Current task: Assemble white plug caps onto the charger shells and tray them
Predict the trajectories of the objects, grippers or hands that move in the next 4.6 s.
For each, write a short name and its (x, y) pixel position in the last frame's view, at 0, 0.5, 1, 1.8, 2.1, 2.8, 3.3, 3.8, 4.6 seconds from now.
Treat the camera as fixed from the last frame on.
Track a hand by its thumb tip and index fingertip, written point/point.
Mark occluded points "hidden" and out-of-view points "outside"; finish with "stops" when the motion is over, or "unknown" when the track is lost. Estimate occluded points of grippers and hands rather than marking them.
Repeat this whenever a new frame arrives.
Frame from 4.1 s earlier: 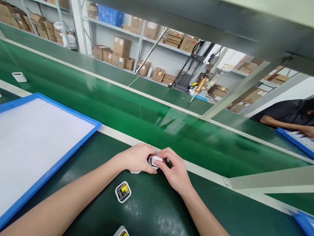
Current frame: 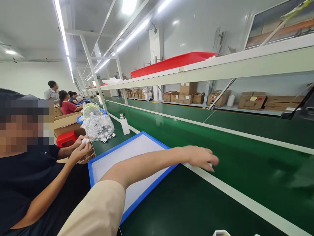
white charger shell: (210, 165) (236, 234) outside outside outside outside outside outside outside
white plug cap: hidden hidden hidden hidden hidden (142, 161) (142, 161) (184, 195) outside
left hand: (215, 172)/(214, 168) outside/(239, 210) outside/(239, 233) outside outside outside outside/(222, 227) (143, 154)/(138, 154) outside

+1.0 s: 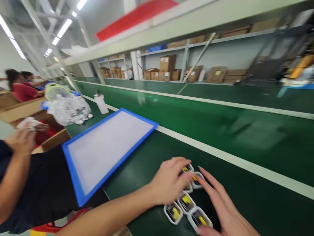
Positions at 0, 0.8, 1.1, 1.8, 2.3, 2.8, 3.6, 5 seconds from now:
white charger shell: (187, 187) (185, 185) (183, 184) (183, 182) (180, 171) (187, 180) stops
white charger shell: (173, 212) (177, 210) (175, 200) (179, 199) (181, 185) (187, 192) stops
white charger shell: (186, 202) (190, 203) (190, 198) (195, 197) (196, 189) (200, 196) stops
white charger shell: (200, 220) (206, 219) (207, 211) (211, 209) (216, 211) (223, 214) stops
white charger shell: (197, 180) (198, 188) (200, 189) (202, 187) (206, 188) (210, 189) (210, 189) (239, 186)
white charger shell: (187, 168) (190, 173) (192, 175) (191, 174) (192, 172) (196, 177) (196, 177) hidden
white plug cap: hidden hidden hidden (119, 128) (119, 128) (157, 147) (233, 184) (250, 194)
left hand: (193, 173)/(193, 162) (194, 234)/(189, 176) (191, 221)/(189, 179) (193, 220)/(189, 174) (200, 219)/(184, 162) (124, 126)/(120, 127) (205, 190)/(208, 190) (248, 205)/(252, 183)
right hand: (197, 220)/(196, 180) (199, 234)/(195, 183) (201, 229)/(197, 185) outside/(193, 171) unknown

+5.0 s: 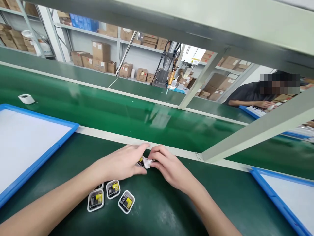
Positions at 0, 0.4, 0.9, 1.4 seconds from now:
white plug cap: (148, 163) (148, 160) (149, 156) (144, 163)
left hand: (146, 173)/(149, 154) (147, 172)/(144, 164) (145, 167)/(142, 165) (141, 169)/(141, 165)
right hand: (151, 161)/(147, 163) (151, 159)/(149, 161) (150, 155)/(150, 159) (148, 162)/(147, 166)

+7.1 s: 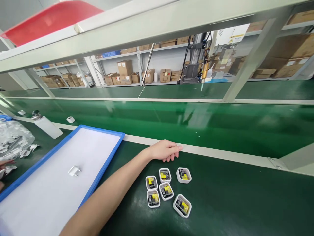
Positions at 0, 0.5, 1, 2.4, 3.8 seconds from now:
white charger shell: (184, 175) (184, 175) (184, 175) (190, 173) (188, 173)
white plug cap: (75, 171) (75, 171) (101, 156) (207, 165) (193, 170)

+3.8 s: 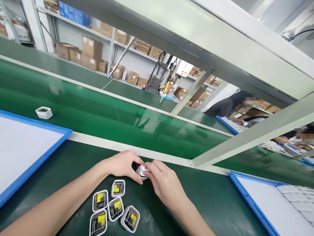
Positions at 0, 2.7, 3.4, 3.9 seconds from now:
white charger shell: (44, 113) (44, 113) (149, 180) (149, 181)
white plug cap: hidden hidden outside (56, 140)
left hand: (143, 185)/(144, 175) (111, 136)/(104, 128) unknown

